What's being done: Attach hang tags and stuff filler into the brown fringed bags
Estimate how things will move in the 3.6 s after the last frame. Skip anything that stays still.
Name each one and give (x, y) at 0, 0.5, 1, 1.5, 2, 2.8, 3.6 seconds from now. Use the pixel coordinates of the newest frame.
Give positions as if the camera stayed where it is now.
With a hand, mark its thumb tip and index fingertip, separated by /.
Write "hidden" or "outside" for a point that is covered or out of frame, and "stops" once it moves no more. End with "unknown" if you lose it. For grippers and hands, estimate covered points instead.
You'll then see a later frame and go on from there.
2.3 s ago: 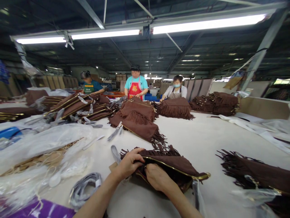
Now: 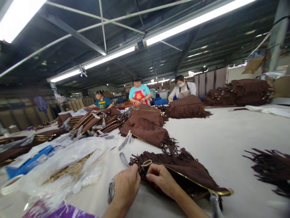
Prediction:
coiled plastic-wrapped strap with metal clasp: (113, 190) (118, 188) (117, 185) (116, 185) (115, 185) (117, 186) (118, 188)
left hand: (135, 173)/(137, 176) (146, 168)/(148, 175) (143, 161)/(142, 167) (147, 170)/(148, 169) (146, 170)/(146, 172) (146, 173)/(146, 176) (147, 174)/(147, 178)
right hand: (148, 176)/(151, 179) (147, 173)/(149, 175) (163, 179)/(162, 183) (152, 165)/(155, 170) (147, 168)/(150, 170) (150, 168)/(153, 169) (154, 173)/(153, 175)

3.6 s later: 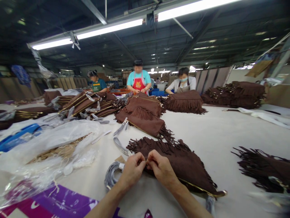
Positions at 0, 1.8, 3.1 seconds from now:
brown fringed bag with gold zipper: (176, 163) (170, 165) (158, 166)
coiled plastic-wrapped strap with metal clasp: (114, 175) hidden (160, 174)
left hand: (144, 162)/(143, 166) (153, 154)/(154, 158) (190, 206)/(191, 191)

